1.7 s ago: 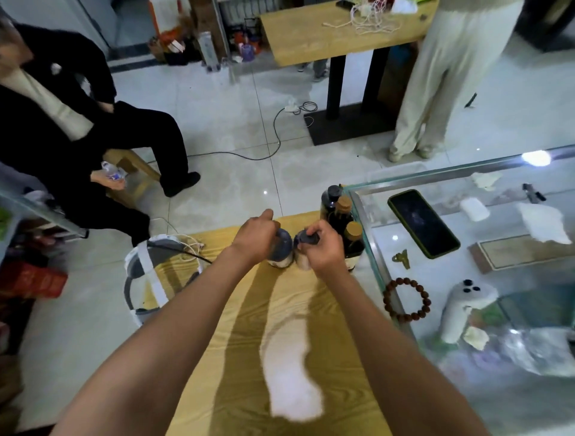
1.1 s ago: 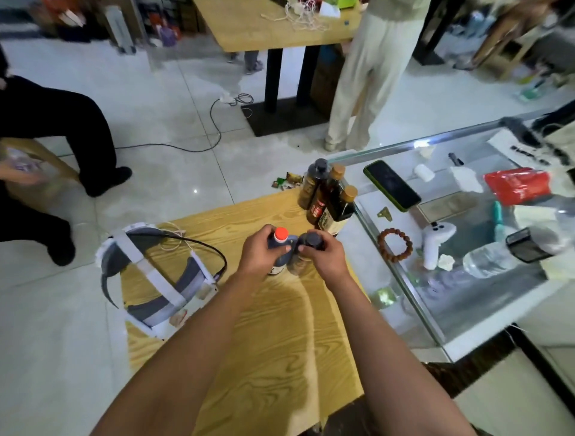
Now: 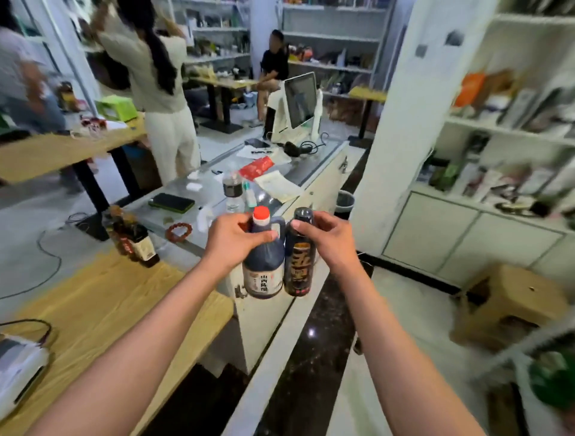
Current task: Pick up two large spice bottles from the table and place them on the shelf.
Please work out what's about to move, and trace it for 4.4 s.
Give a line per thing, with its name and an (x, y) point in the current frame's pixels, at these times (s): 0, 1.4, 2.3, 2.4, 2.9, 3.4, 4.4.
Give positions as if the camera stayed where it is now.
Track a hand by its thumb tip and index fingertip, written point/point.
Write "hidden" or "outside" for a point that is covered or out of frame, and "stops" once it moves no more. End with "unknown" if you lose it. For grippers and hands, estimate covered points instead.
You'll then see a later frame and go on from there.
dark vinegar jug with red cap: (263, 259) outside outside outside outside outside outside
dark bottle with gray cap and copper lettering: (299, 254) outside outside outside outside outside outside
left hand: (277, 236)/(267, 230) outside outside outside outside outside outside
right hand: (294, 224)/(297, 217) outside outside outside outside outside outside

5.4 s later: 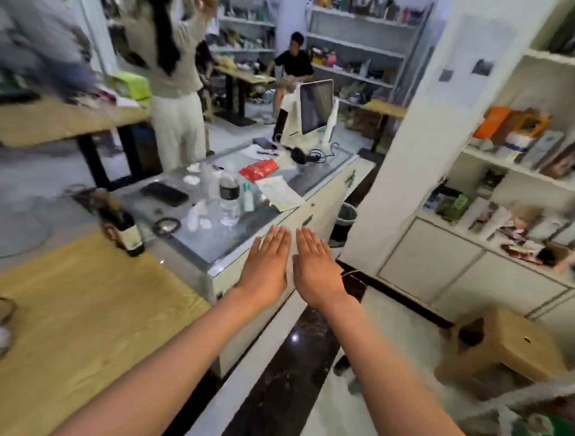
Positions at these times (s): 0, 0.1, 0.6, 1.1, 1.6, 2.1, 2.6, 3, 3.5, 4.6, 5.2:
amber sesame oil bottle with red label: (108, 220) (108, 220) (108, 220) (108, 220) (101, 215) (97, 232) (95, 248) (81, 254) (138, 242) outside outside
square soy sauce bottle with cream label and gold cap: (125, 229) (125, 229) (125, 229) (125, 229) (114, 227) (117, 231) (116, 236) (108, 243) (172, 244) outside outside
left hand: (279, 261)/(285, 224) (225, 258)/(227, 220) (72, 263)/(64, 227) (79, 213)/(68, 197) (98, 205)/(87, 189) (101, 218)/(95, 206) (96, 226)/(83, 221) (79, 225)/(64, 214) (141, 208)/(129, 193) outside outside
right hand: (298, 253)/(301, 225) (245, 245)/(248, 216) (98, 239)/(99, 220) (105, 219)/(117, 199) (104, 217)/(115, 210) (107, 224)/(111, 215) (105, 229)/(108, 218) (89, 234)/(99, 211) (160, 235)/(173, 206) outside outside

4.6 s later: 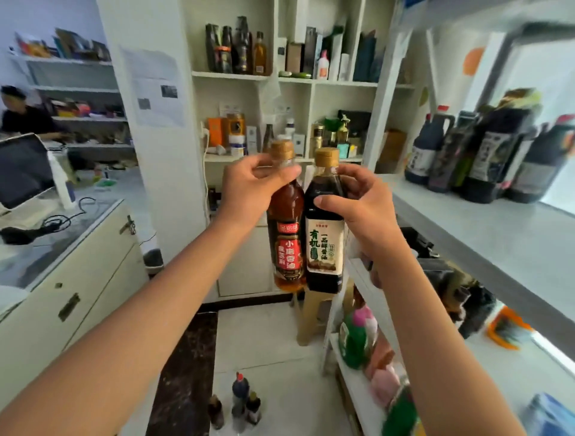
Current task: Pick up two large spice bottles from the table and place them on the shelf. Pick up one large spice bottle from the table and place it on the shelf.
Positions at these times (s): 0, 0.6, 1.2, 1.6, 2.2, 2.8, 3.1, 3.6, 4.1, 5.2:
amber sesame oil bottle with red label: (287, 223) (405, 161) (435, 152) (435, 154) (413, 143) (411, 139) stops
square soy sauce bottle with cream label and gold cap: (325, 227) (438, 171) (464, 162) (465, 162) (470, 157) stops
left hand: (300, 169)/(286, 158) (433, 117)/(426, 109) (461, 114)/(454, 115) (443, 177)/(428, 146) (419, 164)/(404, 146) (412, 161)/(400, 142) (416, 165)/(393, 143) (410, 186)/(389, 169) (349, 236)/(353, 204) outside
right hand: (315, 202)/(328, 173) (439, 137)/(466, 117) (461, 137)/(491, 121) (452, 173)/(493, 148) (458, 178)/(478, 167) (457, 177)/(484, 166) (457, 176)/(483, 166) (444, 199)/(471, 189) (372, 245)/(377, 216) outside

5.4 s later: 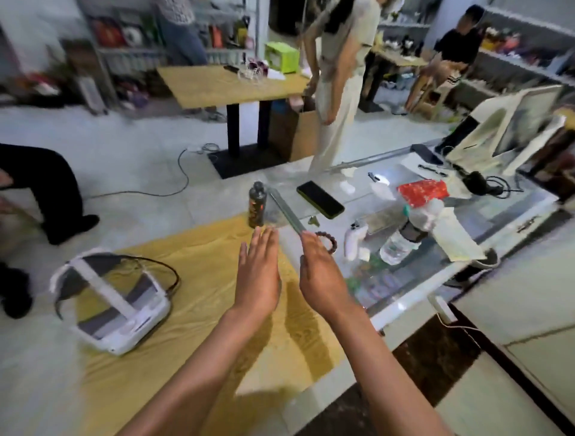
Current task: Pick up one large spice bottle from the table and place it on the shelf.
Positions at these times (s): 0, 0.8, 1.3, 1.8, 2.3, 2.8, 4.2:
dark bottle with gray cap and copper lettering: (257, 205) (256, 196) (246, 204) (271, 281) (471, 401) outside hidden
left hand: (268, 266)/(271, 221) (241, 246)/(238, 216) (240, 252)/(233, 231) (245, 285)/(248, 256) (467, 413)/(475, 365) outside unknown
right hand: (307, 257)/(304, 232) (258, 196)/(262, 183) (243, 204)/(247, 198) (270, 267)/(278, 265) (450, 394)/(470, 387) unknown

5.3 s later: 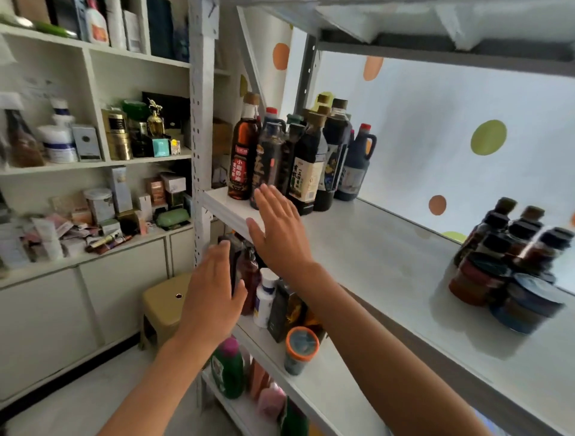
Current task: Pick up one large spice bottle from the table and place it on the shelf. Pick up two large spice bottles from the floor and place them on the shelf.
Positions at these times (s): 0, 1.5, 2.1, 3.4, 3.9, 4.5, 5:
dark bottle with gray cap and copper lettering: outside outside outside outside outside (28, 339) (91, 213)
square soy sauce bottle with cream label and gold cap: outside outside outside outside outside (76, 315) (138, 216)
left hand: (245, 277)/(224, 238) outside outside outside outside (28, 304)/(2, 317) (106, 160)/(87, 166)
right hand: (249, 217)/(258, 187) outside outside outside outside (77, 299)/(80, 275) (132, 180)/(145, 156)

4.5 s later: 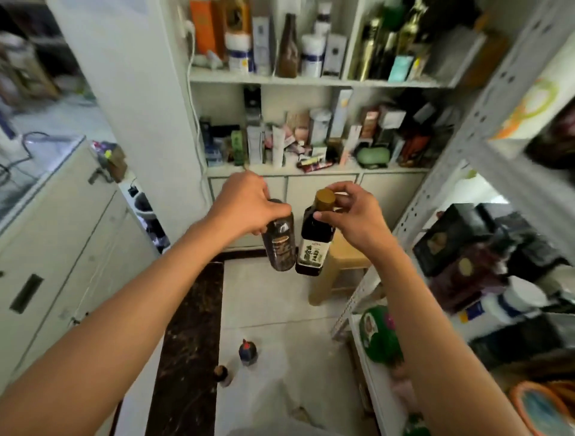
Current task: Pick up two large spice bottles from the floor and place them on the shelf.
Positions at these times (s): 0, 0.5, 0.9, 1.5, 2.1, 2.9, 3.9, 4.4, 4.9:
dark bottle with gray cap and copper lettering: (279, 238) (394, 135) outside outside outside outside outside outside outside
square soy sauce bottle with cream label and gold cap: (315, 236) (447, 154) outside outside outside outside outside outside outside
left hand: (289, 209)/(271, 213) (455, 54)/(416, 64) outside outside outside outside outside outside (389, 201)/(390, 171)
right hand: (319, 220)/(327, 197) (466, 96)/(502, 56) outside outside outside outside outside outside (407, 208)/(424, 176)

